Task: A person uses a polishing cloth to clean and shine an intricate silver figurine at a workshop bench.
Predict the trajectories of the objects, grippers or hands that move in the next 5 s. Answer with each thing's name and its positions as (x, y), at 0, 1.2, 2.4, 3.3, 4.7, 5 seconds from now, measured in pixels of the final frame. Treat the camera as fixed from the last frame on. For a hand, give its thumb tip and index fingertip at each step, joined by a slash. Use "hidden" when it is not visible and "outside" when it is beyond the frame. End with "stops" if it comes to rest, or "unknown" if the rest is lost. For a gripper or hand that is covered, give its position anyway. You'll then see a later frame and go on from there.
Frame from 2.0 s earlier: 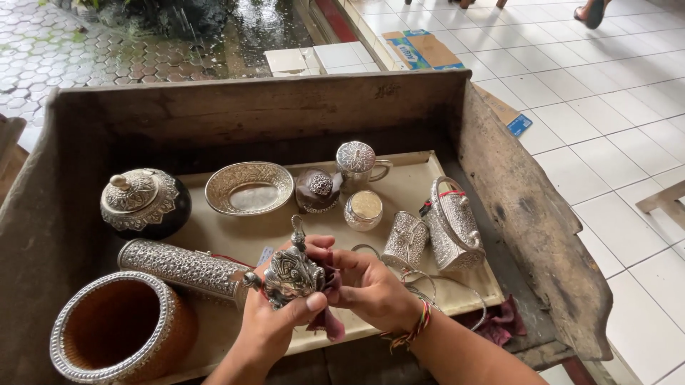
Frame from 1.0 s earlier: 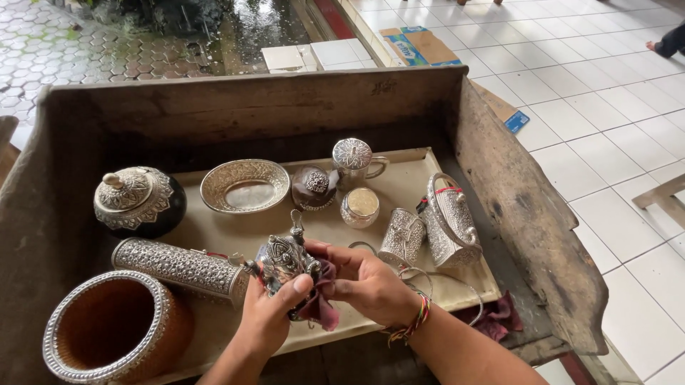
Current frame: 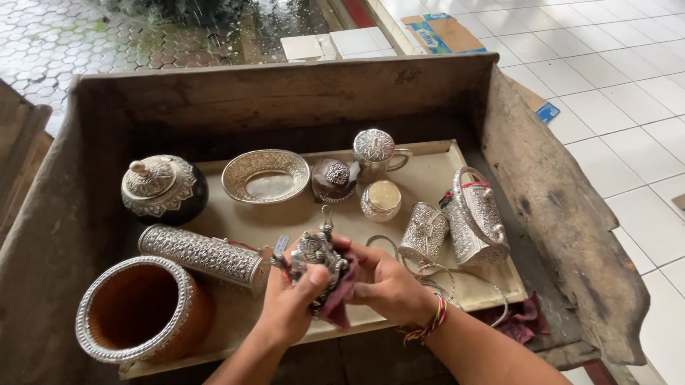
ornate silver figurine: (315, 263) (323, 268) (335, 264) (357, 245) (355, 248) (361, 246)
maroon polishing cloth: (340, 291) (340, 298) (354, 286) (365, 261) (370, 276) (367, 258)
left hand: (328, 269)/(347, 245) (329, 278)/(350, 244) (338, 286)/(356, 239) (355, 281)/(360, 265) (381, 299)/(358, 258) (384, 299)/(357, 273)
right hand: (348, 292)/(321, 243) (337, 302)/(327, 261) (336, 294)/(339, 299) (366, 265)/(350, 267) (373, 276)/(344, 248) (367, 257)/(345, 273)

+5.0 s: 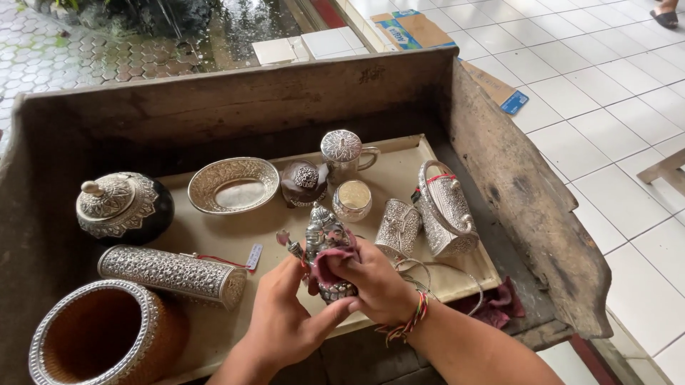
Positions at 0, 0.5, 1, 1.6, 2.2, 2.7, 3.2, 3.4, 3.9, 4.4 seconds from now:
ornate silver figurine: (329, 250) (328, 243) (332, 242) (335, 248) (328, 237) (322, 234) (325, 231) (326, 228) (301, 197) (309, 223)
maroon polishing cloth: (335, 262) (331, 259) (334, 275) (339, 280) (348, 259) (348, 252) (345, 246) (351, 251) (318, 225) (325, 239)
left hand: (355, 302)/(328, 278) (348, 294)/(319, 280) (351, 304)/(318, 287) (314, 275)/(319, 287) (318, 264)/(323, 234) (329, 265)/(326, 255) (316, 258)/(326, 240) (319, 258)/(320, 251) (261, 194)/(305, 188) (287, 225)/(309, 194)
right hand: (332, 261)/(316, 279) (338, 297)/(325, 255) (338, 270)/(328, 253) (346, 253)/(315, 250) (337, 252)/(326, 228) (337, 246)/(327, 228) (337, 234)/(333, 244) (340, 243)/(339, 228) (323, 210)/(323, 203) (323, 241)/(325, 238)

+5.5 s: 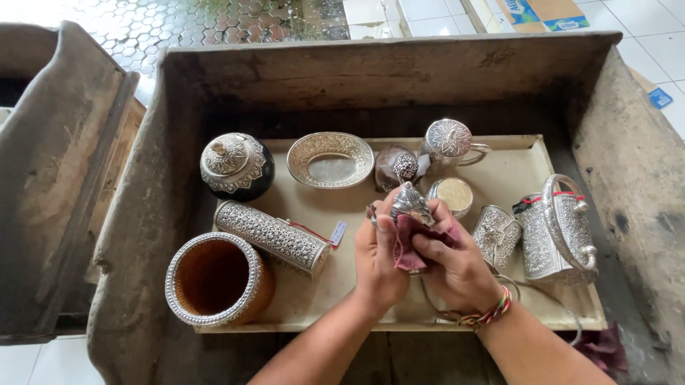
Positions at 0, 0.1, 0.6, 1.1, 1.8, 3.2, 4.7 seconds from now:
ornate silver figurine: (411, 217) (429, 224) (428, 229) (413, 236) (399, 227) (396, 226) (405, 229)
maroon polishing cloth: (414, 238) (425, 241) (425, 246) (416, 255) stops
left hand: (382, 221)/(408, 190) (407, 237)/(419, 196) (398, 242)/(419, 196) (385, 240)/(425, 202) (364, 212)/(411, 199) (363, 211)/(409, 202) (378, 227)/(415, 206)
right hand: (416, 240)/(422, 218) (428, 240)/(424, 216) (435, 239)/(426, 215) (414, 249)/(421, 237) (411, 248)/(414, 225) (410, 249)/(408, 224) (416, 243)/(419, 231)

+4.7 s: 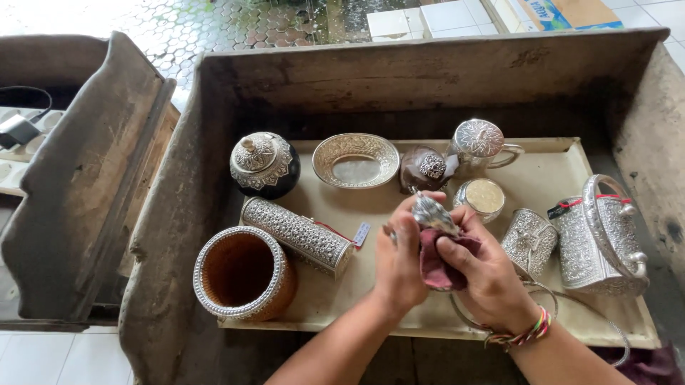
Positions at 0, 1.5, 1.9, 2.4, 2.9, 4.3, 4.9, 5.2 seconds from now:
ornate silver figurine: (433, 226) (448, 236) (433, 233) (433, 230) (432, 236) (444, 254) (447, 256) (439, 262)
maroon polishing cloth: (441, 260) (445, 262) (454, 269) (450, 265) (457, 263) (460, 255) (451, 260) (465, 256)
left hand: (406, 221)/(444, 204) (428, 229)/(454, 209) (403, 217)/(443, 197) (403, 212)/(443, 199) (407, 205)/(444, 197) (441, 217)/(460, 214) (449, 228)/(465, 222) (433, 223)/(455, 229)
right hand: (444, 243)/(447, 231) (446, 242)/(451, 226) (448, 260)/(441, 219) (443, 252)/(439, 221) (447, 248)/(446, 218) (476, 224)/(427, 194) (455, 242)/(419, 209) (474, 249)/(428, 199)

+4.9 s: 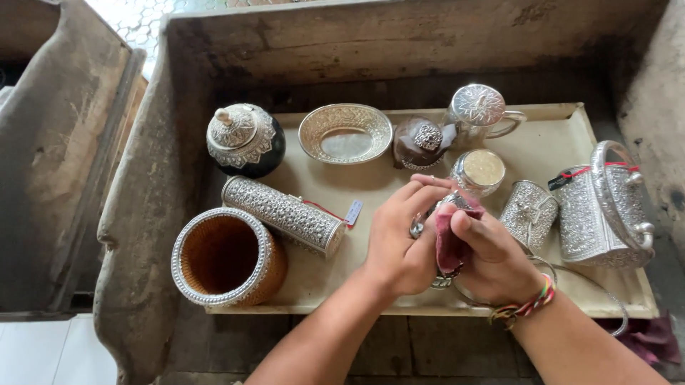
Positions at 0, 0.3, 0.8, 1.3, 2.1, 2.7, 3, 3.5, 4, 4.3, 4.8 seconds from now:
ornate silver figurine: (445, 233) (437, 239) (442, 233) (440, 230) (438, 234) (439, 238) (435, 234) (437, 230) (443, 231) (432, 236) (438, 247)
maroon polishing cloth: (451, 237) (464, 232) (458, 240) (458, 236) (460, 234) (462, 230) (454, 228) (449, 237) (452, 242) (461, 232) (474, 226)
left hand: (448, 203)/(465, 196) (430, 198)/(454, 203) (439, 202)/(455, 201) (430, 196)/(458, 191) (438, 205)/(455, 196) (434, 201)/(454, 201) (441, 201)/(454, 199) (446, 200)/(456, 204) (448, 204)/(456, 206) (423, 198)/(450, 206) (436, 190)/(475, 200)
right hand: (455, 218)/(415, 183) (475, 226)/(424, 172) (466, 242)/(417, 174) (461, 225)/(417, 174) (478, 233)/(421, 173) (455, 227)/(410, 195) (466, 221)/(414, 170) (459, 221)/(415, 178) (447, 221)/(421, 211) (459, 235)/(425, 196) (454, 233)/(425, 191)

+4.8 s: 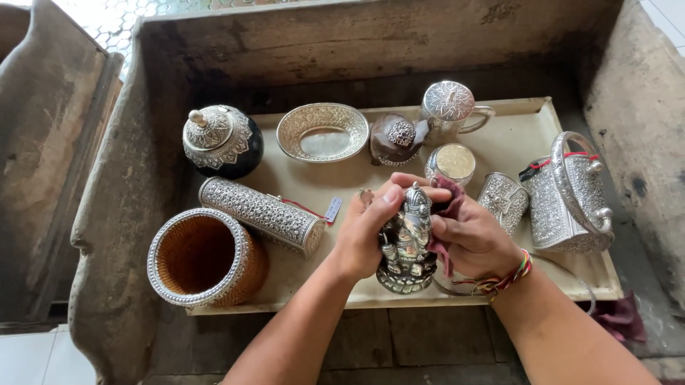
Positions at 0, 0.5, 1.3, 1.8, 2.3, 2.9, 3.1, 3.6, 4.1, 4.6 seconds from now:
ornate silver figurine: (408, 240) (424, 206) (397, 198) (401, 199) (412, 188) (382, 183) (373, 208) (384, 212) (369, 227) (379, 221)
maroon polishing cloth: (445, 219) (462, 189) (412, 202) (418, 202) (438, 183) (460, 189) (481, 238) (448, 227) (403, 259) (376, 263)
left hand: (403, 185)/(443, 194) (454, 213)/(407, 143) (393, 221)/(406, 163) (398, 213)/(414, 161) (415, 196)/(393, 133) (372, 163)/(348, 146) (383, 196)/(344, 155) (399, 209)/(375, 183) (364, 193)/(362, 193) (357, 180)/(383, 199)
right hand: (426, 227)/(399, 187) (437, 175)/(433, 184) (418, 211)/(419, 187) (432, 213)/(423, 179) (447, 179)/(451, 182) (479, 185)/(477, 170) (508, 214)/(492, 208) (457, 214)/(447, 204) (393, 259)/(396, 252) (390, 261)/(394, 252)

